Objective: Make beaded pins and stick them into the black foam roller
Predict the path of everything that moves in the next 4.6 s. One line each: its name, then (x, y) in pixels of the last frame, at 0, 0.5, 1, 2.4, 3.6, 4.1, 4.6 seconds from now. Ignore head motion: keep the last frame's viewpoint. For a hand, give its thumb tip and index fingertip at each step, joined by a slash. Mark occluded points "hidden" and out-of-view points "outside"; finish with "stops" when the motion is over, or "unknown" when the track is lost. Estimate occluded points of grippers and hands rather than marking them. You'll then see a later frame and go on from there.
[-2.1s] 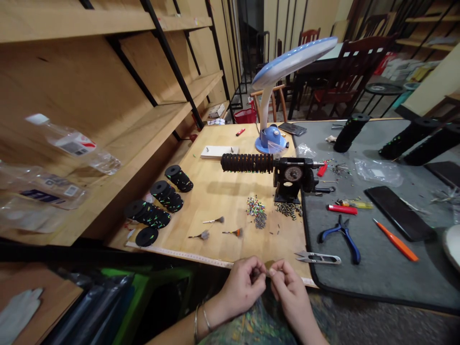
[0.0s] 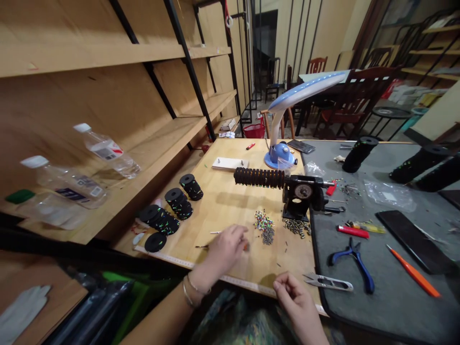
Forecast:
grey tufted bundle with white stem: (244, 251) (231, 221) (234, 217) stops
orange and grey tufted bundle: (245, 246) (245, 246) (260, 265) (260, 278) (260, 278) (262, 283) (263, 282)
left hand: (243, 240)/(249, 236) (239, 239)/(251, 234) (266, 271)/(263, 266) (275, 282)/(268, 287) (274, 281)/(266, 286) (277, 288)/(269, 291) (276, 288)/(270, 290)

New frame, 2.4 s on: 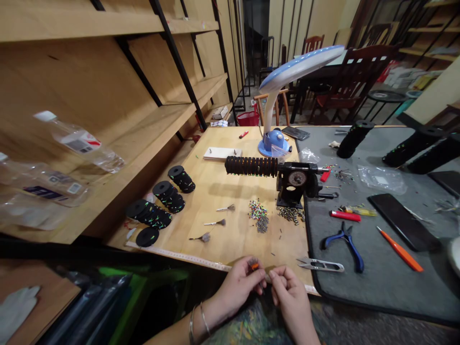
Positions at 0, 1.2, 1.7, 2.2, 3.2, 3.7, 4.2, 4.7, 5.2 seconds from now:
orange and grey tufted bundle: (254, 265) (254, 265) (257, 270) (258, 269) (249, 248) (244, 251) (248, 254) (246, 251) (248, 231)
left hand: (269, 269)/(263, 273) (268, 267)/(261, 272) (271, 274)/(264, 276) (270, 274)/(265, 276) (260, 245)/(262, 247) (259, 256)/(255, 258) (266, 257)/(260, 263) (255, 253)/(256, 257) (228, 212)/(234, 207)
right hand: (270, 270)/(270, 280) (268, 270)/(268, 283) (269, 269)/(267, 275) (276, 263)/(275, 274) (266, 278)/(269, 285) (271, 268)/(272, 279) (276, 267)/(274, 255) (261, 263)/(264, 275) (273, 261)/(272, 268)

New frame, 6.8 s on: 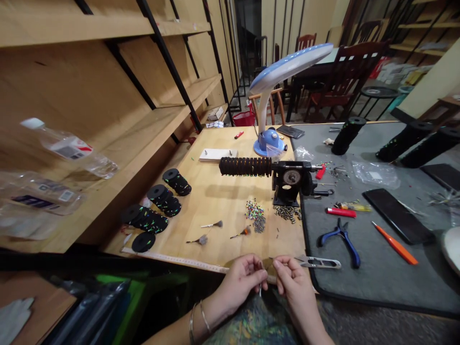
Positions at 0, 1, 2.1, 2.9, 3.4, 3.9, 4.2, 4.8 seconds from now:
grey tufted bundle with white stem: (259, 280) (263, 279) (264, 275) (267, 278) (267, 276) (267, 275) (262, 274) (244, 268)
thin beaded pin: (272, 261) (268, 268) (268, 267) (269, 268) (269, 267) (270, 267) (271, 269) (268, 275)
left hand: (272, 270)/(263, 272) (269, 267)/(264, 273) (267, 265)/(263, 269) (268, 266)/(265, 271) (268, 264)/(265, 269) (272, 265)/(267, 269) (268, 261)/(263, 266) (249, 255)/(245, 261)
right hand: (274, 259)/(273, 265) (269, 264)/(270, 272) (269, 263)/(268, 269) (268, 265)/(269, 271) (270, 263)/(271, 272) (268, 264)/(272, 272) (270, 264)/(271, 263) (269, 269)/(270, 258)

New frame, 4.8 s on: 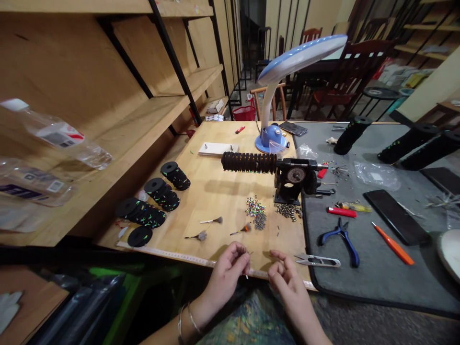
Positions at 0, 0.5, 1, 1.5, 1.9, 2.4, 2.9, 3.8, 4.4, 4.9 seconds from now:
grey tufted bundle with white stem: (245, 265) (253, 272) (255, 275) (255, 276) (255, 276) (254, 271) (254, 270) (258, 273) (261, 274) (260, 280)
left hand: (251, 252)/(246, 259) (256, 260)/(253, 265) (259, 262)/(255, 268) (262, 263)/(257, 269) (265, 264)/(258, 268) (261, 265)/(259, 269) (260, 264)/(258, 267) (261, 271)/(263, 274) (270, 287)/(266, 271) (266, 273)/(265, 273)
right hand: (270, 267)/(270, 255) (273, 266)/(272, 259) (273, 268)/(272, 269) (276, 266)/(274, 272) (269, 271)/(271, 284) (262, 274)/(269, 286) (260, 274)/(267, 285) (267, 268)/(265, 266) (276, 261)/(275, 272) (276, 263)/(275, 275)

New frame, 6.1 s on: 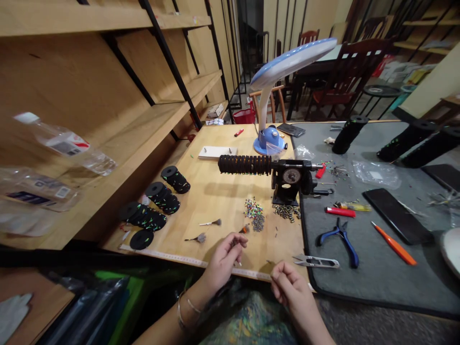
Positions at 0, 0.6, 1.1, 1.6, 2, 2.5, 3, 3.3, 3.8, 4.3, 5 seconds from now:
grey tufted bundle with white stem: (238, 250) (250, 264) (252, 273) (252, 273) (255, 275) (260, 281) (259, 277) stops
thin beaded pin: (271, 264) (271, 269) (265, 274) (268, 270) (270, 265) (265, 265) (267, 264) (269, 265) (270, 266) (265, 268) (264, 267)
left hand: (245, 243)/(247, 244) (265, 261)/(257, 268) (260, 269)/(257, 280) (263, 270)/(261, 256) (265, 264)/(256, 263) (270, 271)/(261, 272) (268, 264)/(263, 268) (268, 264)/(263, 268) (268, 262)/(261, 269) (268, 262)/(261, 270) (265, 264)/(260, 271)
right hand: (273, 267)/(275, 279) (273, 265)/(269, 273) (269, 269)/(264, 248) (268, 268)/(270, 280) (273, 263)/(273, 275) (266, 263)/(263, 267) (268, 261)/(268, 271) (270, 264)/(269, 274) (271, 267)/(270, 276) (265, 269)/(265, 283) (265, 268)/(266, 282)

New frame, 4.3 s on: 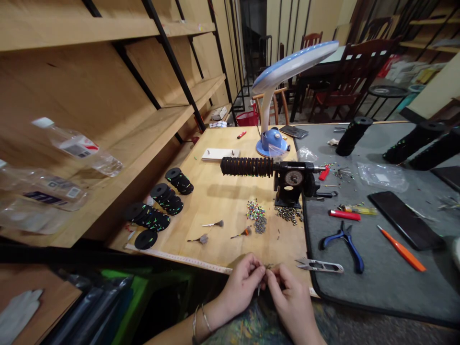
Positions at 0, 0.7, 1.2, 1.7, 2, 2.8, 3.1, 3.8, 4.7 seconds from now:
grey tufted bundle with white stem: (259, 281) (258, 280) (258, 279) (260, 280) (262, 279) (262, 280) (264, 279) (263, 277) (248, 256)
thin beaded pin: (267, 270) (266, 270) (266, 272) (268, 270) (270, 272) (275, 267) (276, 268) (273, 269) (277, 270)
left hand: (269, 265)/(262, 272) (267, 266)/(262, 273) (263, 270)/(263, 275) (265, 269)/(264, 276) (265, 272)/(266, 278) (268, 263)/(265, 268) (277, 279)/(269, 271) (275, 276)/(271, 276) (255, 250)/(257, 254)
right hand: (267, 272)/(267, 286) (267, 271)/(267, 285) (267, 270)/(267, 262) (268, 267)/(268, 276) (271, 264)/(271, 272) (277, 264)/(277, 273) (278, 264)/(278, 274) (275, 266)/(273, 273) (279, 268)/(279, 278)

